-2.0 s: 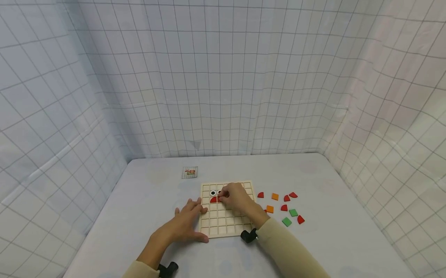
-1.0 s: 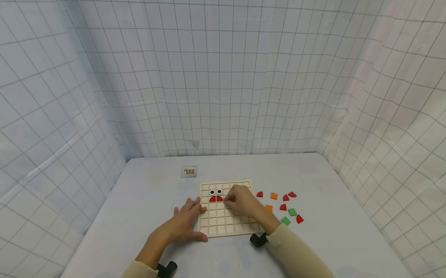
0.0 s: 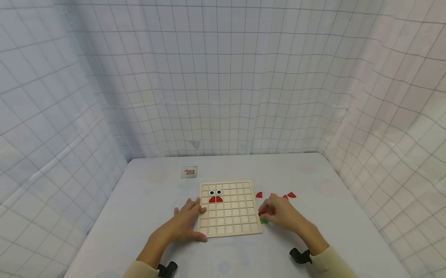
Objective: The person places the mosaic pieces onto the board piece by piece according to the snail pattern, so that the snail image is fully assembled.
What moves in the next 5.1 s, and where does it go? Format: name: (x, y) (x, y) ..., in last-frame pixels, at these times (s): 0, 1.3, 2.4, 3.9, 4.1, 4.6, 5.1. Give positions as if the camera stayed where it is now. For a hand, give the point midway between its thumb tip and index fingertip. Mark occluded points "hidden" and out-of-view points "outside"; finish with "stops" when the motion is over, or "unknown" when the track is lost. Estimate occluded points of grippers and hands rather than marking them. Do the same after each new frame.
green square tile: (263, 220) (264, 220) (256, 211) (223, 207) (222, 206) (220, 206) (219, 206)
right hand: (253, 215) (256, 221) (249, 213) (216, 207) (215, 208) (213, 208) (211, 208)

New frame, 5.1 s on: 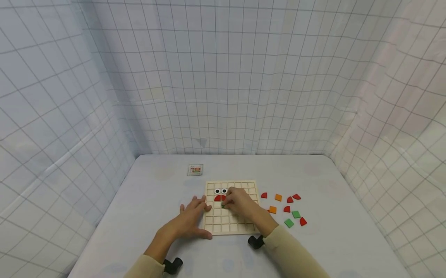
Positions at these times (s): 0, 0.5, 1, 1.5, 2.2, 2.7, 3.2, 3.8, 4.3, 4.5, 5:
right hand: (216, 206) (214, 206) (222, 205) (235, 205) (254, 205) (259, 208) (262, 210) (264, 207) (257, 198) stops

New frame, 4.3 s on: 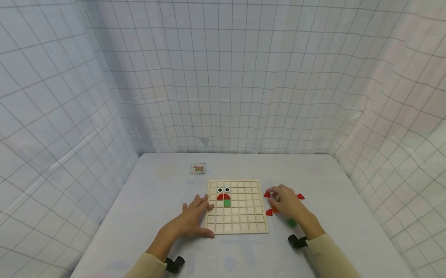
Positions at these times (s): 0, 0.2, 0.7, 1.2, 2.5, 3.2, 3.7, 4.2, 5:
red quarter-circle tile: (268, 195) (268, 195) (268, 196) (268, 198) (257, 198) (241, 206) (230, 209) (227, 211) (227, 211)
right hand: (260, 197) (259, 196) (259, 198) (260, 199) (251, 200) (236, 206) (224, 211) (220, 214) (220, 215)

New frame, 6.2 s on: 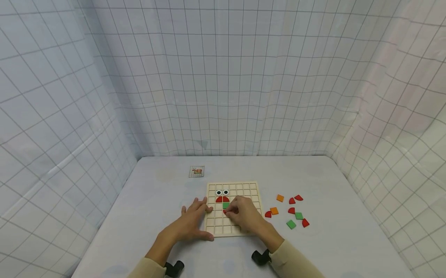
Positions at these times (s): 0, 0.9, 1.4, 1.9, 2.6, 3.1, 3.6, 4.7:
green square tile: (291, 225) (291, 225) (291, 225) (291, 225) (292, 224) (291, 225) (290, 222) (265, 214)
right hand: (218, 214) (236, 211) (256, 214) (275, 222) (281, 226) (280, 225) (280, 224) (257, 215)

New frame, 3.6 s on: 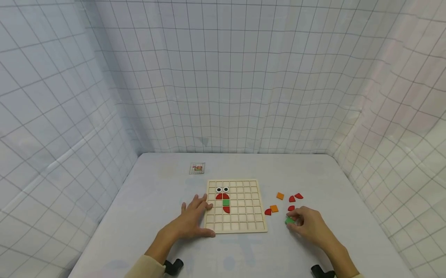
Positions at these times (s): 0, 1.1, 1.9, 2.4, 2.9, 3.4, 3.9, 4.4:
green square tile: (289, 221) (265, 212) (246, 207) (240, 207) (235, 212) stops
right hand: (280, 222) (257, 213) (238, 208) (232, 208) (227, 213) stops

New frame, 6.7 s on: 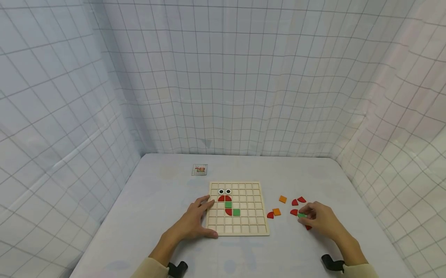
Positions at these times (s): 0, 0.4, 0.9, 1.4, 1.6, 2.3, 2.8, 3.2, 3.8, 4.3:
green square tile: (302, 216) (302, 216) (302, 216) (302, 215) (302, 214) (296, 209) (283, 209) (270, 209) (255, 211) (249, 213)
right hand: (291, 218) (292, 218) (292, 218) (292, 217) (292, 215) (285, 210) (273, 210) (259, 211) (247, 213) (241, 215)

